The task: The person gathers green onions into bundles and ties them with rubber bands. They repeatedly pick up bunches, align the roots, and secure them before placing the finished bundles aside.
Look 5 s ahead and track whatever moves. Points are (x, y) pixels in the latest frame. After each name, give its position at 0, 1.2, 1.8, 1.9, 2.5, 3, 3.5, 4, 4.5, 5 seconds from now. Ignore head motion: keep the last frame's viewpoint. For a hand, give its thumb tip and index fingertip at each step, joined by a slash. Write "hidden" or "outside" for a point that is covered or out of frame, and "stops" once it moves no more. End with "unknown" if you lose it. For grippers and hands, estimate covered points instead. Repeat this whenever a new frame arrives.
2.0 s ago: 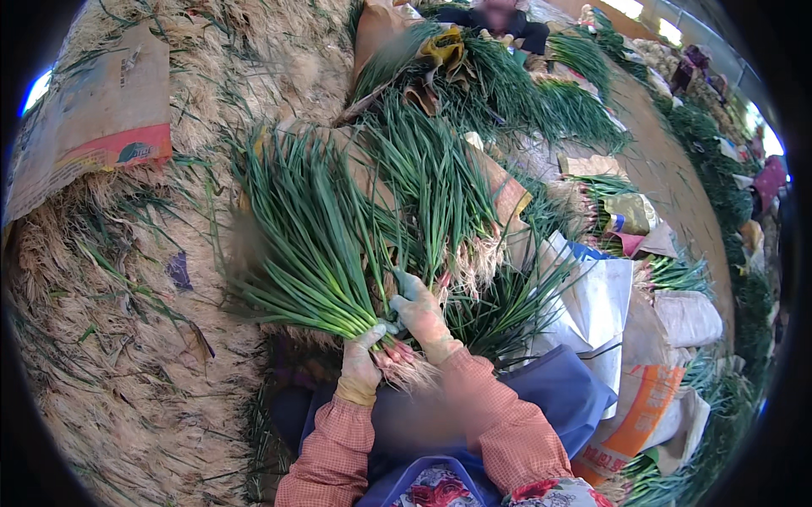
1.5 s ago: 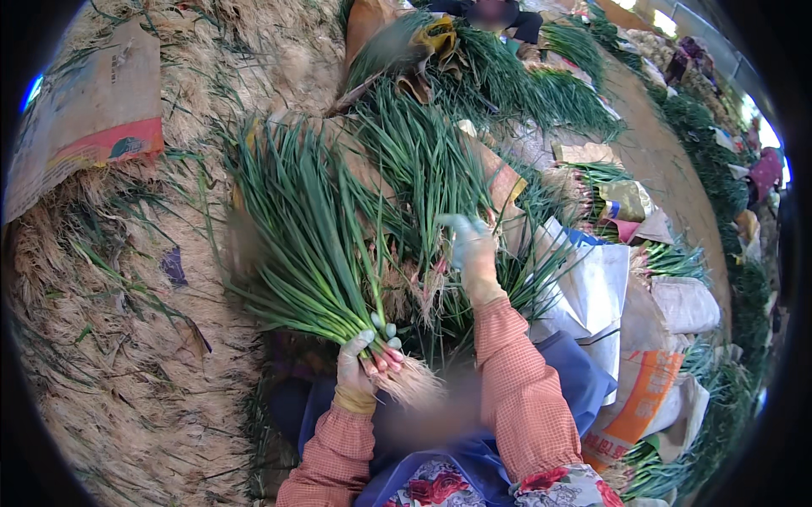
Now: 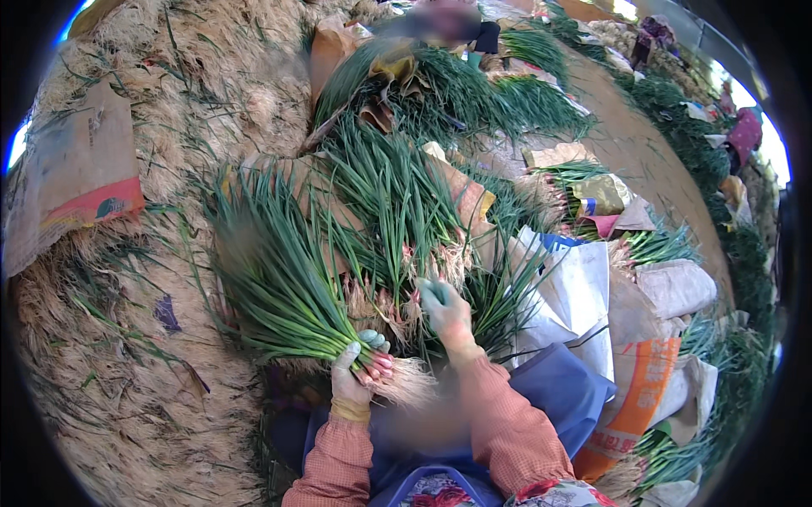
large bunch of green onions: (297, 292) (333, 282) (326, 299) (324, 298) (324, 294) (310, 292) (325, 289) (322, 288) (323, 293) (310, 294)
left hand: (352, 345)/(369, 334) (389, 333)/(410, 332) (380, 353)/(402, 355) (381, 352)/(401, 354) (369, 353)/(389, 334) (366, 348)/(382, 337) (378, 346)/(394, 331) (373, 343)/(389, 336) (372, 350)/(390, 345) (353, 357)/(370, 345)
right hand: (419, 290)/(422, 286) (421, 354)/(420, 339) (390, 310)/(392, 315) (393, 310)/(395, 310) (400, 279)/(409, 271) (386, 310)/(379, 318) (425, 264)/(405, 264) (394, 313)/(398, 307) (399, 303)/(386, 303) (422, 269)/(409, 270)

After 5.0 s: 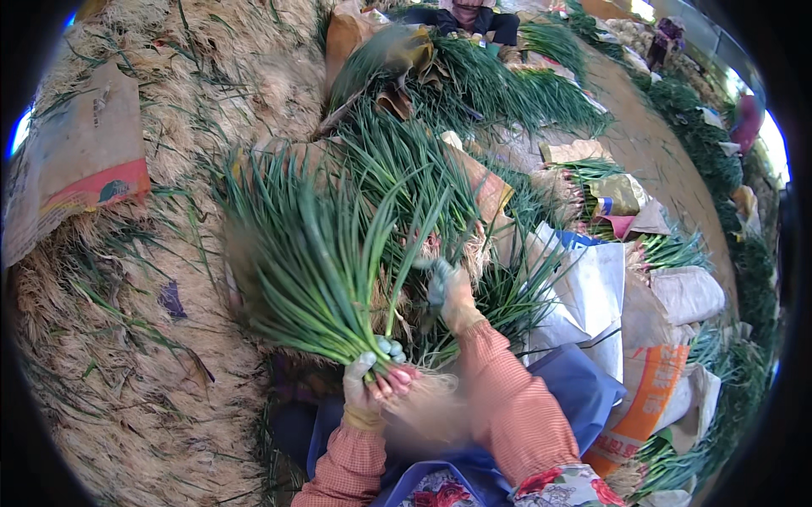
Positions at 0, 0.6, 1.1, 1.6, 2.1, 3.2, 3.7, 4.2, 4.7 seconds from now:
large bunch of green onions: (320, 286) (283, 270) (310, 278) (318, 282) (319, 274) (310, 280) (316, 285) stops
left hand: (363, 352)/(381, 340) (327, 335)/(348, 314) (356, 341)/(377, 331) (362, 342)/(390, 344) (370, 339)/(391, 338) (364, 341)/(387, 332) (374, 347)/(392, 340) (365, 357)/(392, 354) (373, 357)/(396, 354)
right hand: (434, 262)/(421, 263) (389, 295)/(392, 288) (370, 306)/(369, 305) (403, 257)/(386, 258) (405, 243)/(409, 237) (433, 299)/(431, 291) (403, 306)/(400, 301) (435, 271)/(419, 273) (391, 307)/(388, 303)

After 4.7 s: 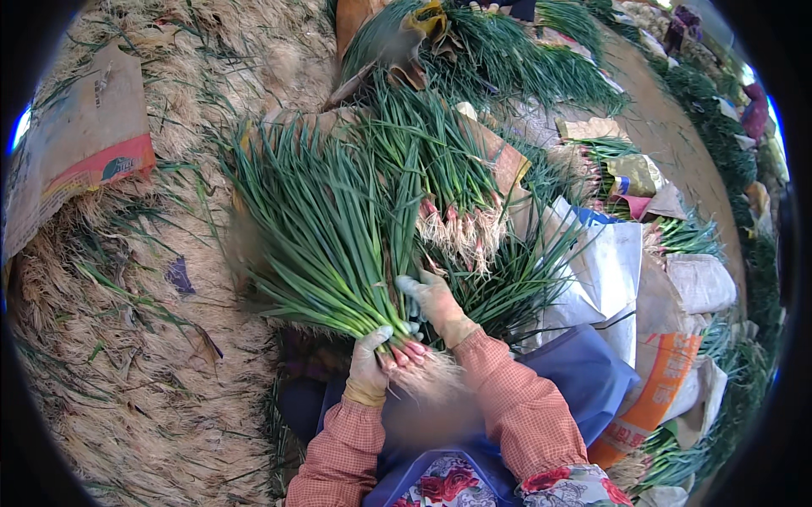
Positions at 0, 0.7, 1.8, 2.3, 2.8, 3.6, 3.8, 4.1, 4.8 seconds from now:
large bunch of green onions: (327, 261) (330, 257) (290, 259) (312, 268) (320, 264) (326, 265) (323, 270) (323, 268) (332, 264)
left hand: (384, 332)/(407, 329) (380, 325)/(404, 339) (317, 326)/(342, 313) (357, 323)/(385, 309) (375, 332)/(396, 324) (394, 337)/(408, 331) (395, 339)/(410, 333) (396, 338)/(408, 329) (371, 333)/(395, 313)
right hand: (403, 279)/(400, 275) (419, 259)/(410, 271) (434, 235)/(431, 226) (427, 313)/(424, 310) (399, 279)/(394, 279) (403, 299)/(401, 290) (402, 293)/(406, 275) (413, 288)/(409, 282) (430, 283)/(433, 281)

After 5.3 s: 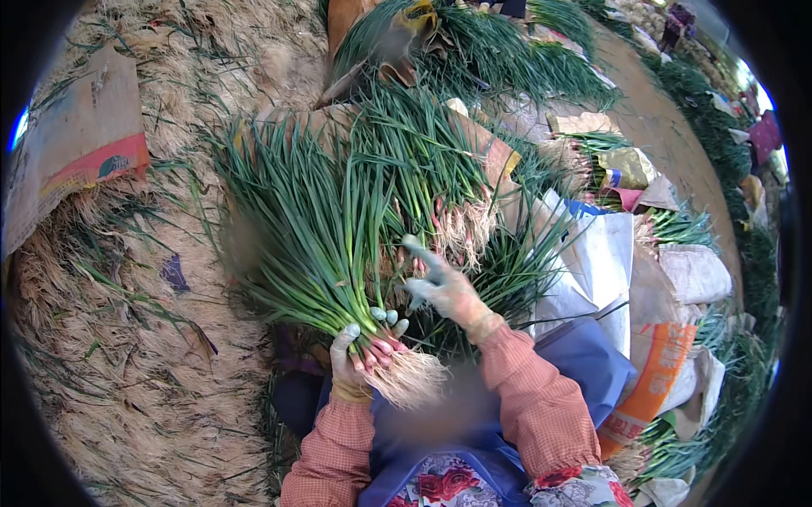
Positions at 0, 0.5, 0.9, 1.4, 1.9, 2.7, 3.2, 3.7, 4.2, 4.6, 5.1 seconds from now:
large bunch of green onions: (320, 261) (319, 259) (322, 257) (322, 251) (339, 247) (335, 249) (331, 262) (329, 266) stops
left hand: (352, 327)/(376, 311) (358, 323)/(381, 313) (370, 323)/(389, 336) (356, 324)/(380, 307) (377, 308)/(405, 304) (375, 313)/(394, 311) (364, 333)/(389, 336) (359, 341)/(387, 335) (367, 342)/(397, 338) (361, 333)/(395, 329) (362, 338)/(388, 322)
right hand: (413, 284)/(412, 262) (414, 253)/(411, 260) (400, 285)/(402, 283) (424, 261)/(433, 264) (419, 338)/(410, 320) (421, 270)/(424, 278) (386, 300)/(385, 294) (409, 297)/(400, 299) (400, 291)/(399, 298) (404, 283)/(398, 289) (442, 246)/(430, 241)

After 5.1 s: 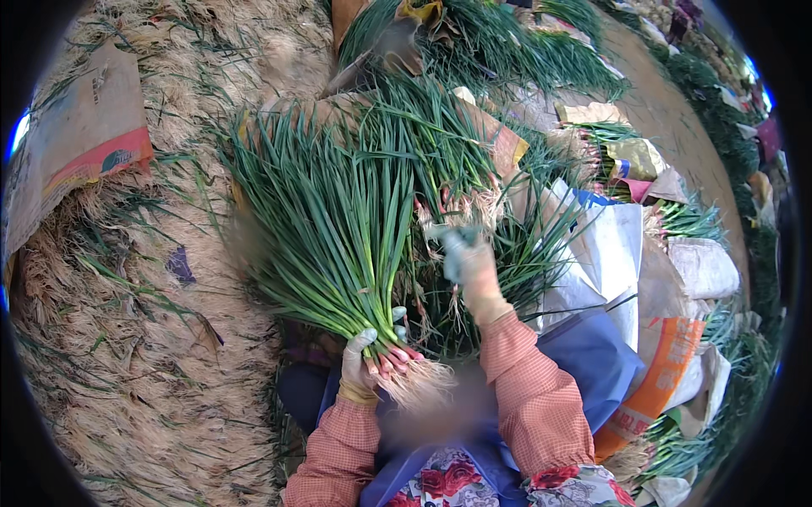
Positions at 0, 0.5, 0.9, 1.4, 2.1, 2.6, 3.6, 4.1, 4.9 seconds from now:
large bunch of green onions: (335, 261) (332, 263) (341, 258) (334, 251) (337, 255) (338, 251) (341, 245) (331, 252) (296, 237)
left hand: (368, 328)/(394, 312) (372, 330)/(400, 328) (368, 328)/(394, 308) (389, 316)/(404, 317) (376, 322)/(398, 315) (371, 320)/(396, 310) (382, 313)/(406, 307) (375, 319)/(401, 311) (338, 297)/(365, 276)
right hand: (448, 236)/(437, 231) (393, 275)/(397, 270) (415, 278)/(430, 257) (406, 293)/(405, 275) (420, 301)/(412, 290) (416, 320)/(407, 300) (422, 274)/(415, 285) (407, 284)/(405, 288) (428, 258)/(425, 249)

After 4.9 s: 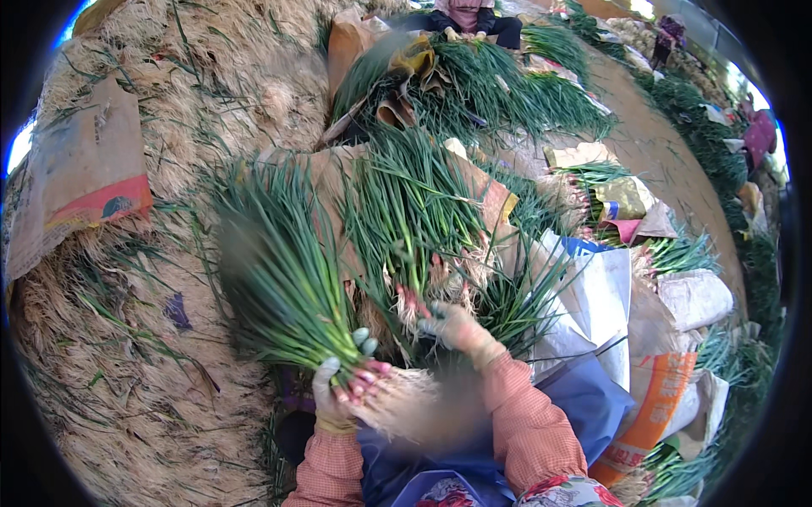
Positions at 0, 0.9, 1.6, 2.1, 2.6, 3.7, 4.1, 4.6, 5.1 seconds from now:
large bunch of green onions: (292, 297) (315, 288) (317, 308) (305, 316) (301, 304) (313, 317) (312, 318) (325, 321) (321, 327)
left hand: (333, 356)/(359, 335) (358, 367)/(391, 369) (372, 371)/(395, 370) (344, 375)/(375, 360) (345, 365)/(370, 346) (348, 382)/(379, 370) (345, 384)/(381, 369) (350, 382)/(383, 374) (348, 392)/(383, 388)
right hand: (419, 316)/(417, 306) (404, 318)/(391, 315) (402, 335)/(399, 325) (452, 376)/(457, 364) (413, 318)/(423, 312) (447, 269)/(429, 271) (423, 296)/(419, 302) (410, 346)/(411, 339) (405, 365)/(396, 359)

